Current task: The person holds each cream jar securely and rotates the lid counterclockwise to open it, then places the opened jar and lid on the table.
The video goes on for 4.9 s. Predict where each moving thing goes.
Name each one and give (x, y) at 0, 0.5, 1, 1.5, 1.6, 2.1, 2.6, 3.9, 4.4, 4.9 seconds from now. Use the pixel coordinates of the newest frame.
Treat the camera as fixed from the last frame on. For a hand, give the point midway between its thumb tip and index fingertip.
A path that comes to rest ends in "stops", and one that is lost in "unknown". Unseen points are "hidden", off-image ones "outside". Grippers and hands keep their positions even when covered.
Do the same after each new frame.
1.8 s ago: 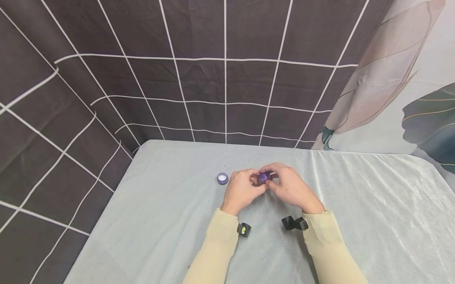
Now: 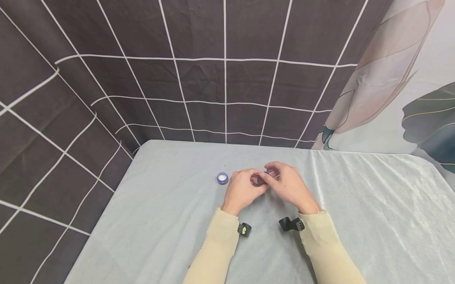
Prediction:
round purple jar lid with white liner: (265, 174) (265, 173) (266, 174) (265, 174) (265, 175) (266, 174) (266, 175) (272, 170) stops
right hand: (267, 171) (268, 173) (267, 175) (268, 175) (268, 174) (269, 174) (270, 174) (274, 171) stops

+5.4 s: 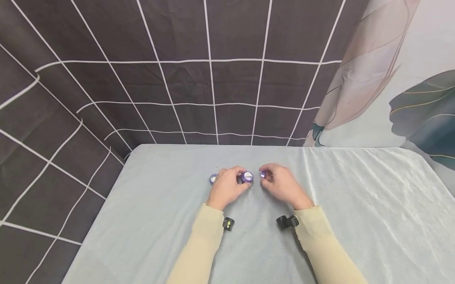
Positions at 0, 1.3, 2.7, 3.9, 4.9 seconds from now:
left hand: (251, 179) (248, 183) (250, 180) (275, 180) (285, 186)
right hand: (265, 175) (261, 180) (272, 176) (289, 173) (290, 177)

